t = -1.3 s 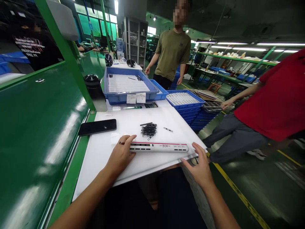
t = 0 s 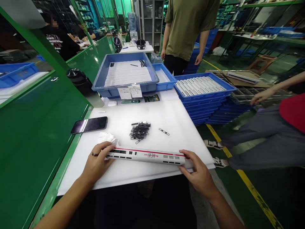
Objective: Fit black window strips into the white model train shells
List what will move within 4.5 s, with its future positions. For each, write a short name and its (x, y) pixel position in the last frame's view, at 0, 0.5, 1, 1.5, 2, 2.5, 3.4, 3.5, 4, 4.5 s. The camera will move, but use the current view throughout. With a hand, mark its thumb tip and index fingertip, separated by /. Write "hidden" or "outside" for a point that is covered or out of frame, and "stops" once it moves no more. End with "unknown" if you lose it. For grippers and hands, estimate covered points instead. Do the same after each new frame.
white model train shell with red stripe: (145, 156) (147, 153) (142, 114) (142, 115) (144, 113) (145, 114) (137, 113) stops
black slotted window strip: (164, 132) (164, 132) (164, 132) (164, 132) (164, 132) (164, 132) (136, 121) (132, 121) (128, 116) (131, 117)
left hand: (112, 153)/(115, 145) (112, 152)/(111, 143) (117, 120)/(114, 110) (120, 121)/(119, 112) (118, 120)/(118, 111) (120, 124)/(127, 124) (126, 124)/(129, 121) (124, 122)/(127, 122) (115, 115)/(118, 118) (121, 120)/(123, 118)
right hand: (181, 164)/(182, 151) (185, 161)/(186, 147) (179, 107)/(176, 109) (166, 114)/(167, 109) (168, 114)/(171, 105) (169, 115)/(169, 117) (138, 125)/(138, 126) (131, 123)/(131, 124) (132, 117)/(131, 119) (136, 114)/(135, 117)

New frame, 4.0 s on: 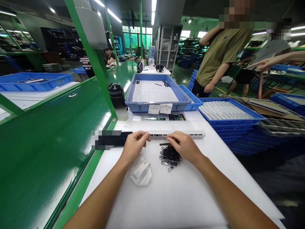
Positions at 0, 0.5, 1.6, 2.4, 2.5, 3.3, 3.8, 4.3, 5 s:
black slotted window strip: (158, 135) (162, 138) (158, 137) (158, 137) (161, 138) (163, 142) stops
solid dark flat strip: (165, 144) (165, 144) (165, 145) (169, 135) (166, 139) (164, 142) stops
left hand: (150, 134)/(150, 138) (156, 141)/(156, 138) (153, 138)/(152, 135) (154, 138)/(152, 136) (156, 140)/(155, 137) (160, 144)/(160, 140) (160, 142)/(159, 140) (161, 144)/(160, 141) (159, 141)/(159, 141)
right hand: (168, 138)/(165, 140) (173, 135)/(169, 139) (167, 142)/(165, 146) (174, 137)/(171, 137) (171, 139)/(168, 140) (167, 142)/(169, 146) stops

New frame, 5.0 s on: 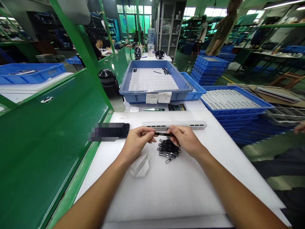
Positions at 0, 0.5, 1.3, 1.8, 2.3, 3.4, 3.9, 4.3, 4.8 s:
black slotted window strip: (162, 134) (161, 131) (159, 127) (164, 131) (159, 131) (166, 132) (168, 138) (166, 139) (162, 133)
solid dark flat strip: (164, 134) (165, 131) (179, 127) (169, 135) (189, 146) (190, 147) stops
left hand: (156, 133)/(156, 132) (153, 130)/(152, 127) (150, 127)/(147, 125) (158, 134)/(155, 132) (155, 132)/(153, 132) (157, 134)/(155, 132) (161, 141)/(162, 140) (161, 140)/(160, 138) (158, 135)/(153, 132)
right hand: (169, 125)/(168, 136) (172, 124)/(166, 133) (192, 112)/(185, 119) (178, 134)/(176, 135) (201, 147)/(198, 147) (201, 147)/(201, 150) (206, 143)/(206, 150) (207, 144)/(207, 150) (209, 144)/(208, 149)

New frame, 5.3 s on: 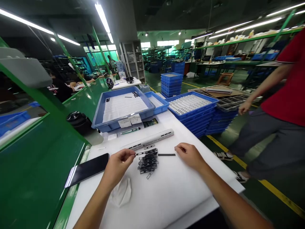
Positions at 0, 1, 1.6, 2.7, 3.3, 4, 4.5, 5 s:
white model train shell with red stripe: (149, 141) (149, 140) (150, 141) (149, 140) (151, 139) (154, 131) (156, 133) (152, 135)
black slotted window strip: (142, 153) (129, 148) (129, 148) (128, 146) (131, 145) (136, 136) (137, 138) hidden
left hand: (135, 154)/(134, 154) (121, 150)/(120, 150) (123, 152)/(122, 152) (122, 151)/(121, 150) (125, 148)/(122, 147) (132, 138)/(131, 137) (133, 140)/(133, 140) (125, 139)/(127, 139)
right hand: (176, 147)/(177, 153) (166, 137)/(165, 130) (166, 134)/(166, 130) (166, 132)/(166, 129) (172, 120)/(171, 124) (174, 119)/(173, 123) (173, 120)/(172, 124) (158, 134)/(156, 135)

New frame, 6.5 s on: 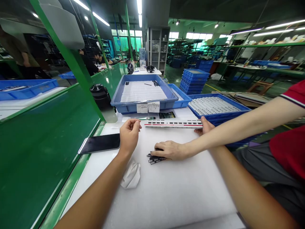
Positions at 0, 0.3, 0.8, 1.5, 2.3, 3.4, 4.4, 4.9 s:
black slotted window strip: hidden hidden hidden hidden hidden hidden (120, 121) (112, 113)
left hand: (139, 121)/(140, 122) (139, 121)/(140, 122) (139, 121)/(140, 122) (144, 123)/(146, 125) (161, 148)/(167, 143) (174, 149)/(177, 150) (117, 113)/(113, 112) (108, 114)/(107, 110)
right hand: (159, 157)/(151, 154) (160, 155)/(152, 153) (160, 150)/(152, 146) (183, 122)/(180, 119) (201, 117)/(196, 120) stops

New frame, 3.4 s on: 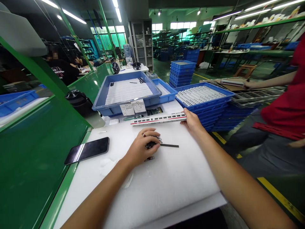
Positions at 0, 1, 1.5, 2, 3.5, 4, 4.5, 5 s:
black slotted window strip: hidden (101, 126) (91, 119) (92, 118) (93, 120) stops
left hand: (158, 145)/(160, 145) (97, 118)/(93, 117) (87, 121)/(84, 117) (89, 119)/(87, 117) (91, 121)/(87, 119) stops

